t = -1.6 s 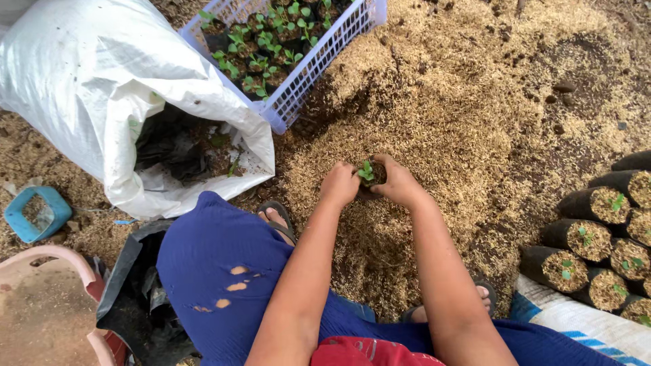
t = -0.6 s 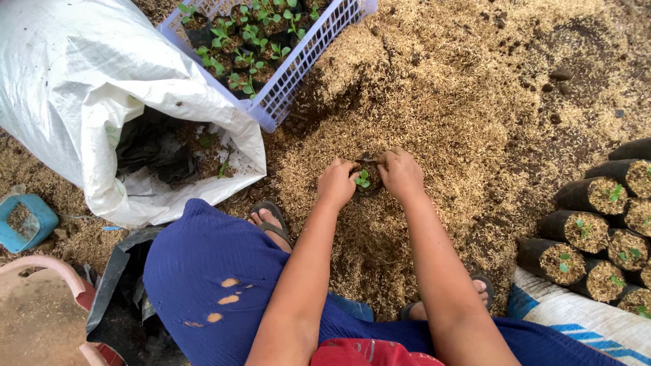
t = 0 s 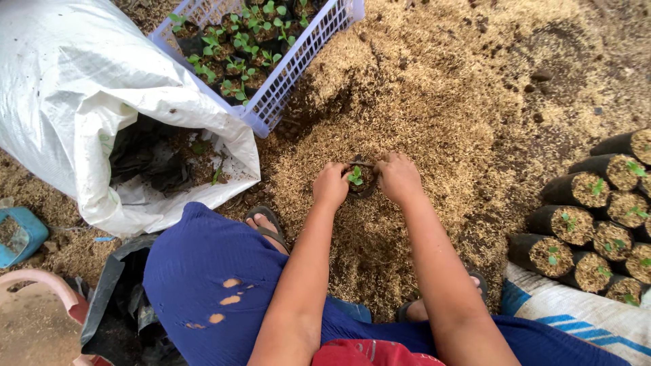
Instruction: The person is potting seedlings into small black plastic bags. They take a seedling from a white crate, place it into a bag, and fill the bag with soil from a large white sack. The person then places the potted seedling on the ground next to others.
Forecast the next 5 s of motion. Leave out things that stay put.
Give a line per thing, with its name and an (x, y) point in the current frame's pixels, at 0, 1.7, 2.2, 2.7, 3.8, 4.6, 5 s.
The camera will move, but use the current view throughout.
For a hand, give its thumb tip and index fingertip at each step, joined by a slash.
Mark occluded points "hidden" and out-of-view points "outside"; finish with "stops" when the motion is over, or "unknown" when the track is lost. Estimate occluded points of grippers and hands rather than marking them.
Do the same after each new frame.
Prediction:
left hand: (348, 177)/(346, 169) (370, 206)/(365, 202) (370, 208)/(364, 207) (372, 209)/(370, 200) (372, 214)/(366, 198) (382, 215)/(376, 195) (374, 207)/(366, 205)

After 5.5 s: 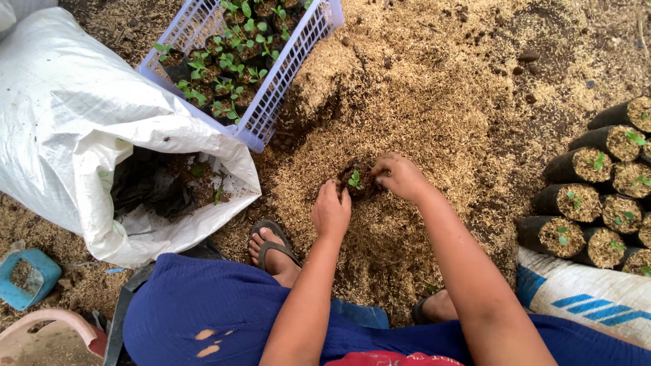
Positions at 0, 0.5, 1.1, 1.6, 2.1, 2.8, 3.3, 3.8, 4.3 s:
left hand: (345, 192)/(338, 187) (360, 208)/(357, 201) (349, 189)/(340, 182) (347, 188)/(339, 181) (361, 207)/(354, 201) (366, 208)/(356, 196) (348, 197)/(343, 194) (341, 192)/(331, 180) (345, 198)/(330, 192)
right hand: (376, 181)/(375, 174) (374, 187)/(375, 188) (381, 171)/(377, 159) (415, 186)/(412, 175) (376, 154)/(368, 157) (393, 216)/(388, 183) (375, 174)/(372, 169) (369, 169)/(379, 168) (390, 186)/(400, 165)

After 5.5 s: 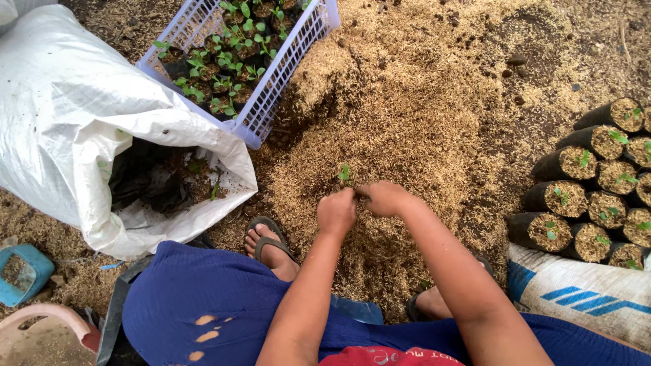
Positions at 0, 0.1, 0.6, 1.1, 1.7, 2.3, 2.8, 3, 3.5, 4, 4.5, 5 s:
left hand: (348, 194)/(349, 200) (338, 190)/(335, 196) (332, 176)/(326, 177) (343, 168)/(342, 166) (343, 164)/(341, 163) (365, 195)/(361, 195) (364, 195)/(362, 195) (347, 184)/(343, 186) (335, 184)/(332, 189) (335, 175)/(333, 175) (334, 176)/(331, 171) (332, 176)/(331, 168)
right hand: (371, 203)/(358, 196) (367, 198)/(358, 191) (360, 176)/(359, 172) (345, 162)/(352, 162) (366, 169)/(364, 160) (382, 186)/(369, 187) (375, 191)/(373, 192) (374, 188)/(370, 184) (359, 197)/(350, 193) (334, 159)/(343, 171) (362, 173)/(357, 152) (375, 188)/(372, 166)

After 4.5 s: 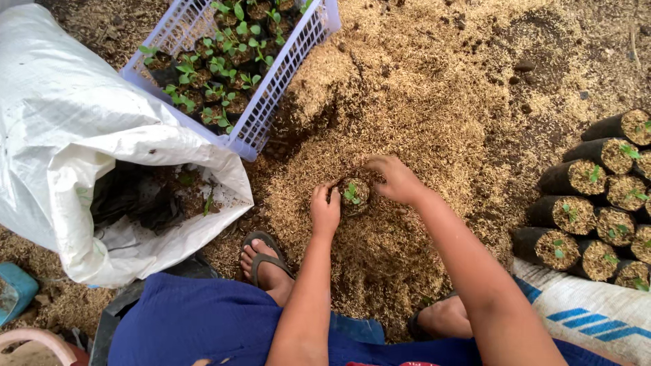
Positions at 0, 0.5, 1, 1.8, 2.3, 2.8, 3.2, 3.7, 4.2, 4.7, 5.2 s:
small black plastic bag with seedling: (354, 195) (351, 197) (351, 199) (353, 195) (356, 191) (359, 195) (357, 194) (401, 198) (379, 198) (378, 199) (371, 203)
left hand: (335, 190)/(332, 184) (333, 191)/(332, 182) (345, 200)/(342, 196) (342, 187)/(326, 178) (348, 180)/(345, 175) (356, 179)/(356, 180) (334, 172)/(338, 171) (374, 189)/(374, 183) (357, 192)/(353, 186) (367, 183)/(366, 180) (353, 183)/(352, 176)
right hand: (366, 190)/(360, 166) (378, 202)/(376, 179) (349, 201)/(344, 185) (354, 166)/(352, 177) (374, 165)/(363, 168) (351, 181)/(365, 195) (385, 191)/(379, 184) (427, 195)/(408, 196) (405, 187)/(394, 180) (386, 182)/(379, 182) (390, 191)/(386, 185)

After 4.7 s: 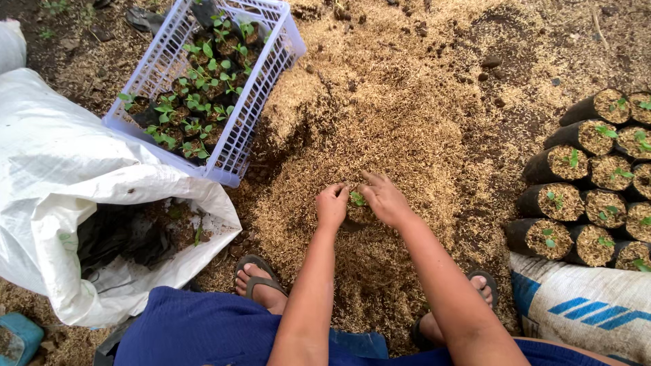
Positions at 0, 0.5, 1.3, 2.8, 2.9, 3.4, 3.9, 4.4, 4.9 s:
left hand: (347, 189)/(347, 187) (334, 191)/(334, 184) (347, 190)/(345, 184) (344, 212)/(329, 206) (346, 218)/(331, 210) (343, 217)/(333, 207) (350, 195)/(350, 187) (353, 191)/(355, 187) (324, 198)/(324, 189)
right hand: (363, 186)/(358, 187) (369, 194)/(367, 189) (349, 191)/(351, 192) (362, 209)/(372, 180) (356, 221)/(374, 181) (362, 224)/(373, 181) (369, 205)/(369, 193) (360, 189)/(358, 193) (365, 201)/(367, 191)

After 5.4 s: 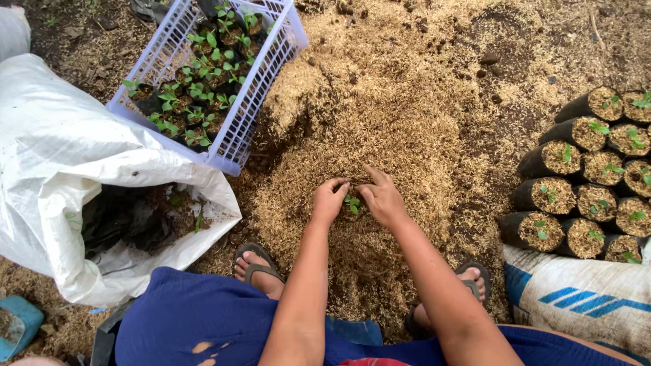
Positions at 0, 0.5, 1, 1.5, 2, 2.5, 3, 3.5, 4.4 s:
left hand: (347, 185)/(347, 179) (336, 191)/(323, 185) (346, 214)/(327, 200) (338, 202)/(325, 195) (352, 215)/(356, 212) (361, 213)/(345, 200) (360, 212)/(353, 204) (342, 201)/(325, 192) (350, 182)/(348, 181)
right hand: (363, 185)/(359, 189) (358, 196)/(363, 175) (354, 209)/(366, 169) (401, 192)/(419, 174) (401, 196)/(406, 189) (384, 197)/(388, 190) (355, 191)/(349, 180) (361, 187)/(365, 178) (366, 190)/(364, 190)

